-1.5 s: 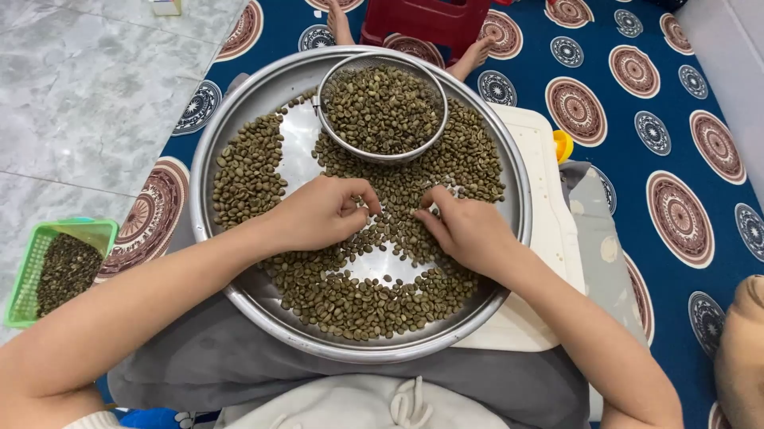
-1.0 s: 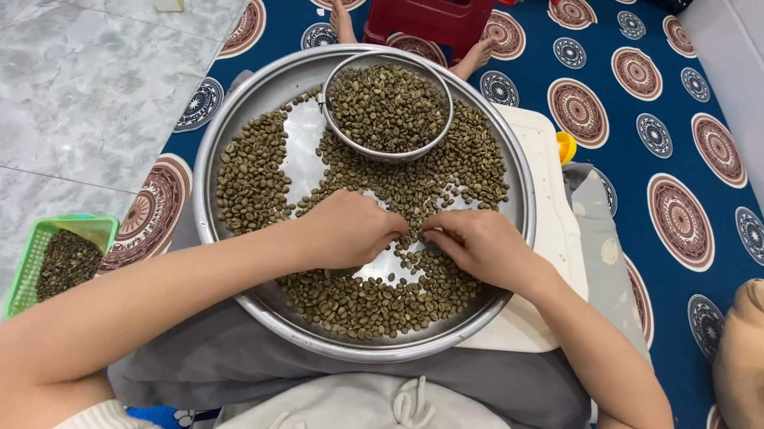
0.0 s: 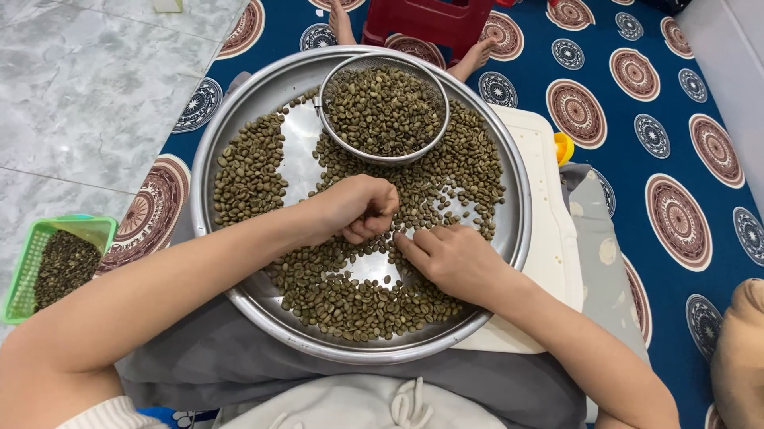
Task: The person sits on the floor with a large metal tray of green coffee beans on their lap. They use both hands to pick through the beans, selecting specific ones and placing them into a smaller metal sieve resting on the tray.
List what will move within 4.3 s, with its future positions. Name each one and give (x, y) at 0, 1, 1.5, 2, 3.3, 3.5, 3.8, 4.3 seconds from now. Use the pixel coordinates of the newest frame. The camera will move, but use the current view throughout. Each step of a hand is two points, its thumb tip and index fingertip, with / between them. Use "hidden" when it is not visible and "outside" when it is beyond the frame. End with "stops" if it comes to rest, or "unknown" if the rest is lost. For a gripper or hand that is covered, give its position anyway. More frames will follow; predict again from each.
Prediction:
left hand: (386, 206)/(383, 210) (400, 237)/(397, 238) (384, 245)/(391, 269) (386, 253)/(390, 258) (395, 241)/(389, 256) (419, 246)/(411, 267) (447, 279)/(453, 280) (424, 259)/(430, 260)
right hand: (409, 247)/(401, 238) (430, 269)/(417, 260) (432, 253)/(430, 257) (433, 275)/(420, 267) (458, 248)/(450, 256) (522, 186)/(505, 196) (485, 227)/(477, 246) (472, 284)/(459, 272)

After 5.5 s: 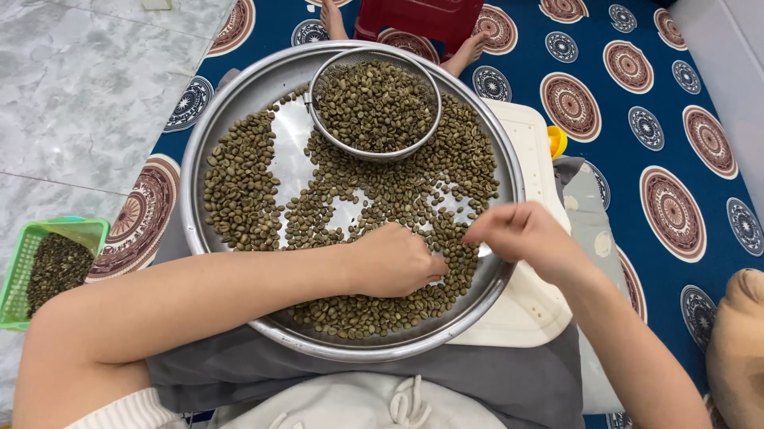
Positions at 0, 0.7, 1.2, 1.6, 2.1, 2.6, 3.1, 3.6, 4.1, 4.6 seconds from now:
left hand: (433, 272)/(428, 269) (433, 245)/(441, 266) (445, 266)/(453, 261) (437, 200)/(423, 233) (438, 211)/(399, 240) (441, 232)/(420, 259) (451, 272)/(447, 273) (419, 250)/(420, 255) (420, 205)/(416, 220) (395, 262)/(398, 263)
right hand: (482, 234)/(472, 242) (478, 258)/(465, 260) (501, 225)/(487, 233) (486, 275)/(485, 271) (458, 278)/(447, 273) (476, 246)/(462, 242) (487, 231)/(470, 235) (467, 257)/(453, 253) (436, 278)/(425, 267) (457, 244)/(446, 246)

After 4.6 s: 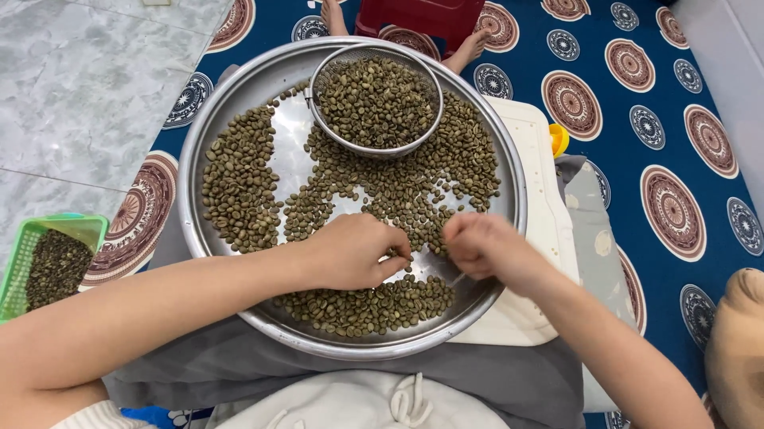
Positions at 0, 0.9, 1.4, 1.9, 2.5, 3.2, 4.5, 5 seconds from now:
left hand: (395, 259)/(398, 260) (391, 166)/(347, 216) (379, 3)/(387, 62) (377, 59)/(389, 5) (403, 45)/(416, 40) (386, 266)/(401, 221) (363, 184)/(385, 166) (365, 202)/(368, 190)
right hand: (457, 242)/(446, 244) (448, 214)/(459, 217) (431, 74)/(425, 109) (460, 20)/(406, 18) (442, 193)/(443, 151) (371, 324)/(355, 274) (417, 195)/(407, 193) (426, 205)/(422, 205)

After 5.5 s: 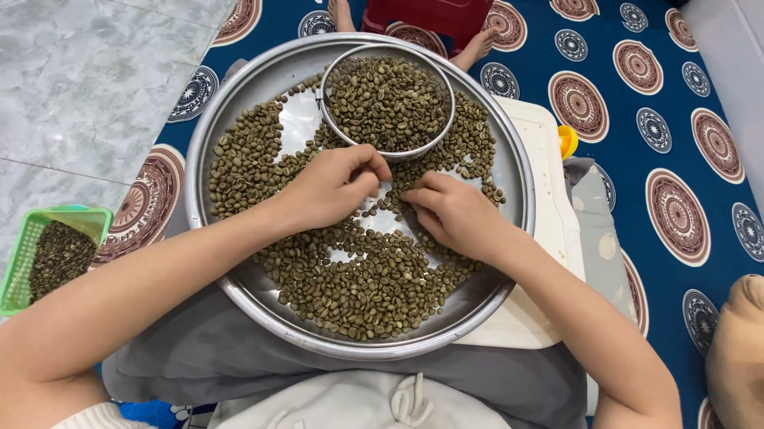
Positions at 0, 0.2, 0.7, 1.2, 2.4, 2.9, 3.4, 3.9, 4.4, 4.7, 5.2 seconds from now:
left hand: (369, 180)/(381, 185) (362, 169)/(374, 177) (377, 196)/(378, 196) (372, 190)/(373, 188) (395, 99)/(409, 88) (382, 161)/(396, 157) (380, 258)/(381, 255) (390, 247)/(395, 249) (348, 244)/(375, 221) (331, 264)/(359, 229) (299, 303)/(374, 286)
right hand: (422, 204)/(409, 201) (438, 214)/(430, 212) (414, 224)/(404, 222) (438, 235)/(430, 233) (412, 248)/(400, 238) (408, 222)/(408, 222) (446, 224)/(433, 221) (437, 242)/(440, 237) (442, 249)/(429, 247) (429, 272)/(418, 261) (445, 255)/(441, 245)

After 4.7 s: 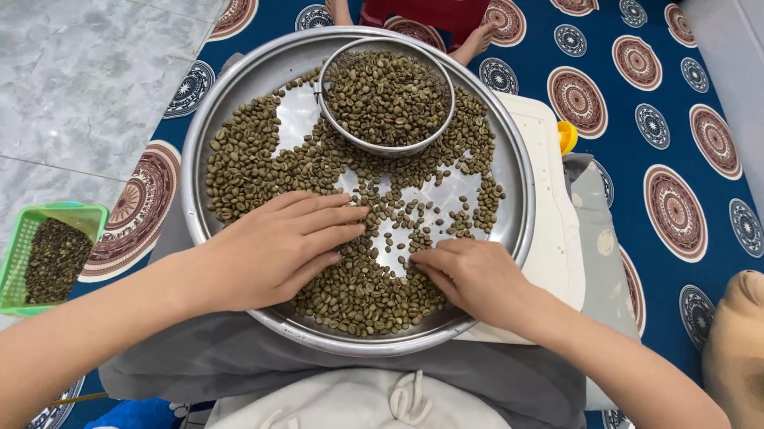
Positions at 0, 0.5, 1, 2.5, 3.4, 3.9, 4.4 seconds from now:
left hand: (332, 260)/(360, 225) (299, 300)/(375, 283) (314, 290)/(377, 267) (403, 303)/(421, 277) (355, 286)/(387, 261) (365, 293)/(394, 276) (431, 285)/(422, 285)
right hand: (430, 269)/(419, 258) (446, 252)/(442, 242) (465, 268)/(452, 254) (445, 282)/(449, 275) (443, 295)/(448, 290) (444, 264)/(443, 262) (480, 196)/(470, 195)

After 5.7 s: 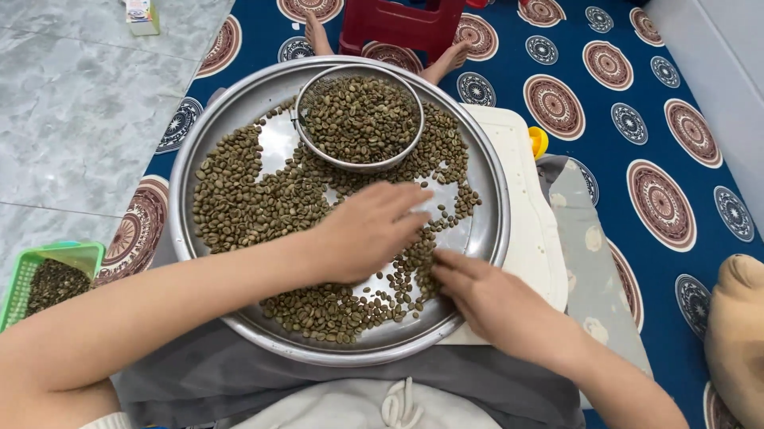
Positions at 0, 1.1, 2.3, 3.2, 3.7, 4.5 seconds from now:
small metal sieve of coffee beans: (359, 117) (359, 117) (359, 117) (364, 124) (373, 125) (469, 114)
left hand: (411, 226)/(425, 212) (417, 303)/(411, 292) (395, 202)/(400, 205) (365, 215)/(369, 206) (402, 299)/(404, 253) (401, 172)/(411, 170)
right hand: (450, 288)/(434, 271) (464, 203)/(468, 204) (460, 264)/(464, 268) (415, 120)/(428, 127) (434, 131)/(426, 138) (540, 128)/(534, 139)

